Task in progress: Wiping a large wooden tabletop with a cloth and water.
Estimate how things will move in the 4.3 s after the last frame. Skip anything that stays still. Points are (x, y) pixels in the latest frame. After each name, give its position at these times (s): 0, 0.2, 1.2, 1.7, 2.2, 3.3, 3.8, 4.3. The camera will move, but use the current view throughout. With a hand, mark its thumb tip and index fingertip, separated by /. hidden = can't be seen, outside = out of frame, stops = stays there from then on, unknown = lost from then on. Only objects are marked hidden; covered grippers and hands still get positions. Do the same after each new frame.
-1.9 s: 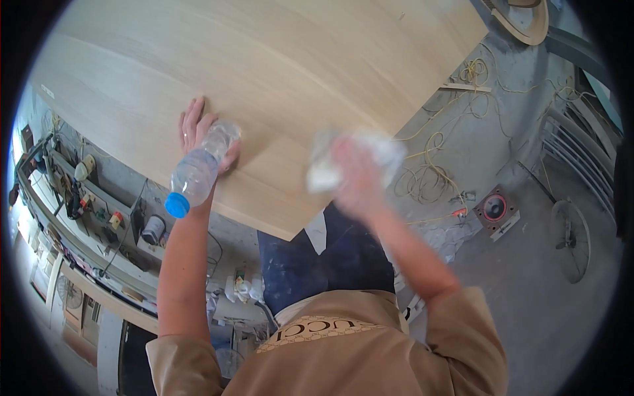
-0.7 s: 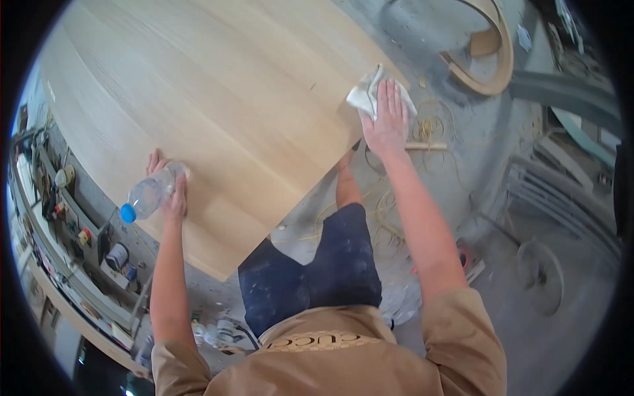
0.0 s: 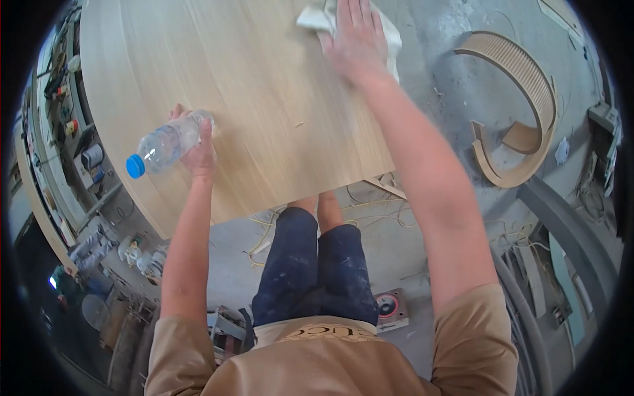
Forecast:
clear plastic bottle with blue cap: (169, 143) (167, 154) (180, 161) (185, 169) (183, 169) (169, 159) (370, 171) (375, 174)
white wiping cloth: (355, 30) (356, 91) (324, 53) (364, 139) (380, 143) (449, 146) (419, 131) (416, 137)
left hand: (207, 119)/(190, 111) (205, 126)/(189, 117) (218, 130)/(195, 120) (218, 132)/(195, 122) (217, 133)/(195, 122) (202, 130)/(176, 128) (385, 190)/(348, 165) (383, 199)/(350, 192)
right hand: (325, 39)/outside (340, 102)/(357, 57) (306, 81)/(298, 31) (345, 151)/(366, 110) (363, 154)/(387, 117) (463, 126)/(445, 119) (419, 113)/(405, 105) (413, 121)/(402, 110)

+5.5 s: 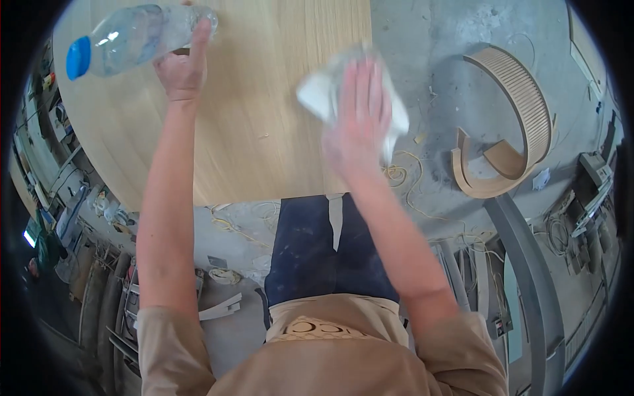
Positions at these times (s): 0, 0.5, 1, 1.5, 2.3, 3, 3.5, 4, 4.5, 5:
clear plastic bottle with blue cap: (141, 37) (159, 45) (164, 37) (163, 38) (138, 39) (142, 45) (195, 50) (208, 67) (204, 98) (210, 94)
white wiping cloth: (355, 99) (353, 48) (352, 31) (351, 56) (342, 148) (347, 86) (356, 122) outside outside outside
left hand: (208, 19)/(189, 5) (227, 24)/(204, 10) (234, 22)/(205, 6) (232, 20)/(204, 5) (212, 18)/(181, 3) (216, 22)/(181, 6) (246, 32)/(217, 14) (245, 41)/(206, 19) (243, 55)/(204, 37) (244, 55)/(209, 40)
right hand: (343, 111)/(356, 62) (322, 68)/(356, 15) (310, 48)/(356, 1) (306, 60)/(352, 13) (318, 157)/(343, 115) (313, 101)/(344, 49) (332, 141)/(346, 90) outside outside outside

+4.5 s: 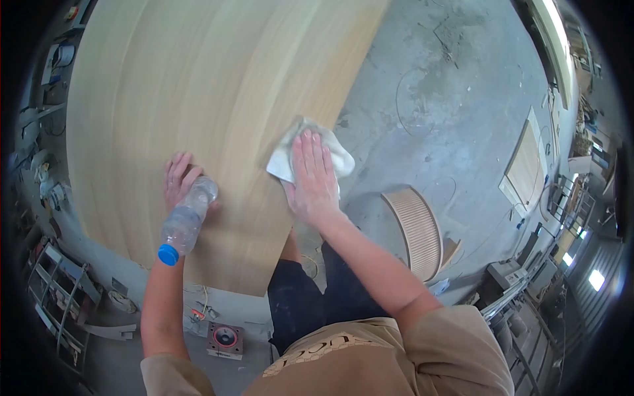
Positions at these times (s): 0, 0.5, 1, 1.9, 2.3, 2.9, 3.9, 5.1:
clear plastic bottle with blue cap: (186, 221) (191, 218) (192, 218) (186, 222) (189, 215) (206, 177) (196, 234) (196, 234)
white wiping cloth: (310, 155) (318, 133) (371, 11) (296, 201) (343, 73) (337, 254) (449, 311) (438, 329)
left hand: (217, 199)/(196, 168) (217, 197)/(198, 172) (221, 196)/(201, 168) (219, 199)/(199, 166) (219, 193)/(202, 165) (229, 200)/(196, 171) (447, 326)/(453, 294) (464, 370)/(466, 357)
right hand: (289, 176)/(302, 129) (300, 148)/(310, 105) (359, 29)/(378, 2) (288, 216)/(264, 196) (313, 88)/(309, 54) (353, 226)/(329, 216) (446, 327)/(465, 284) (472, 274)/(460, 247)

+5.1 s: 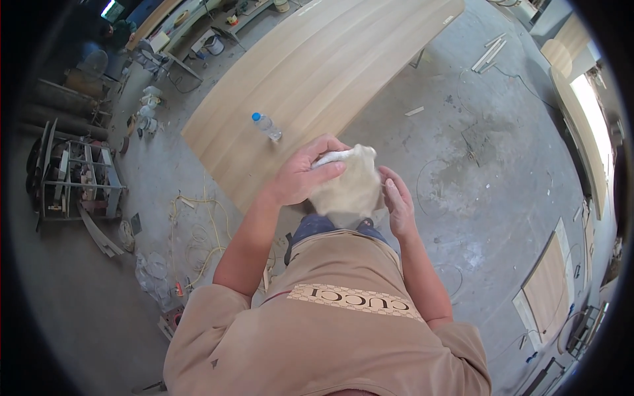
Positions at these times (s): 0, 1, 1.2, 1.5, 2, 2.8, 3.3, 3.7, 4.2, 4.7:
clear plastic bottle with blue cap: (267, 127) (267, 127) (267, 127) (267, 127) (267, 127) (270, 132) (268, 146) (324, 158) (330, 167) (326, 171)
white wiping cloth: (347, 183) (384, 189) (366, 199) (366, 196) (350, 203) (368, 211) (364, 184) (356, 177) (359, 182) (357, 185)
left hand: (343, 165)/(346, 155) (355, 163)/(348, 150) (358, 173)/(367, 171) (359, 176)/(359, 166) (347, 185)/(337, 169) (285, 141)/(270, 132) (285, 161)/(272, 144) (321, 190)/(314, 164) (322, 198)/(310, 177) (319, 201)/(307, 179)
right hand: (387, 181)/(381, 167) (390, 189)/(385, 175) (385, 190)/(371, 178) (378, 187)/(367, 177) (366, 186)/(351, 180) (382, 197)/(384, 193) (369, 176)/(373, 167) (362, 162)/(359, 157) (367, 166)/(362, 164) (364, 169)/(360, 167)

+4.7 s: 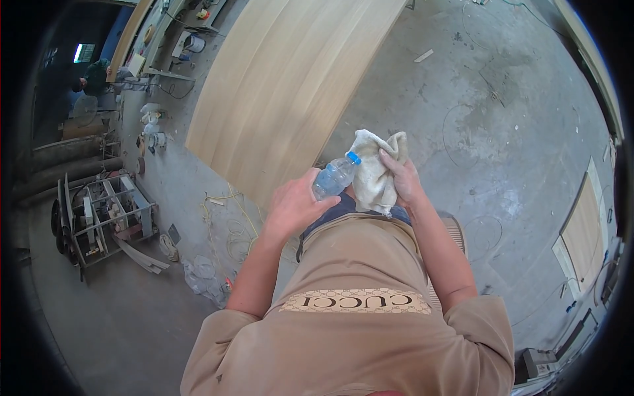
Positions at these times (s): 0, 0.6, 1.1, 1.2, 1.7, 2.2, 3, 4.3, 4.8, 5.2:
clear plastic bottle with blue cap: (335, 177) (320, 164) (267, 86) (267, 82) (267, 83) (266, 89) (264, 95) (271, 84) (273, 90) (269, 97)
white wiping cloth: (376, 170) (360, 174) (379, 122) (381, 97) (333, 152) (337, 135) (351, 110) (315, 178) (396, 62) (374, 63)
left hand: (337, 201)/(320, 176) (333, 184)/(321, 164) (285, 90)/(274, 82) (286, 87)/(276, 79) (292, 89)/(285, 84) (292, 93)/(282, 83) (286, 96)/(278, 87) (297, 93)/(290, 87) (297, 96)/(289, 87) (294, 103)/(284, 93)
right hand: (381, 151)/(376, 148) (369, 156)/(364, 153) (373, 120)/(380, 116) (373, 107)/(379, 97) (327, 161)/(333, 139) (325, 141)/(340, 124) (338, 120)/(351, 101) (308, 184)/(313, 162) (362, 57)/(376, 43) (359, 74)/(371, 55)

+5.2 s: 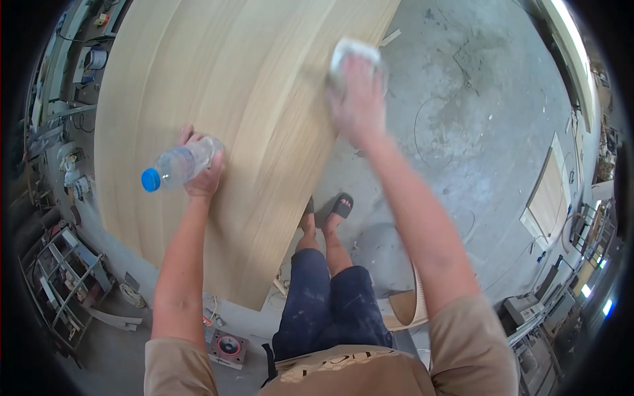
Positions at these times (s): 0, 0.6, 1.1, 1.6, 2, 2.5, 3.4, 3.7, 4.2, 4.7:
clear plastic bottle with blue cap: (182, 163) (199, 184) (185, 197) (193, 29) (207, 28) (205, 24) (200, 19) (187, 13) outside outside
white wiping cloth: (357, 71) outside (380, 29) (379, 29) (380, 33) outside (351, 98) (366, 24) (332, 134) (393, 8)
left hand: (224, 151)/(206, 137) (231, 165)/(210, 146) (222, 173)/(202, 157) (244, 19)/(233, 11) (255, 17)/(234, 11) (256, 16)/(237, 13) (244, 16)/(227, 10) (238, 9)/(218, 6) outside/(241, 3) (244, 2)/(232, 5)
right hand: (330, 91)/(350, 58) outside (360, 52)/(371, 20) (364, 44)/(379, 17) (370, 56)/(374, 22) outside (337, 125)/(336, 85) (349, 47)/(362, 12) (311, 152)/(339, 116) (373, 12)/(387, 13)

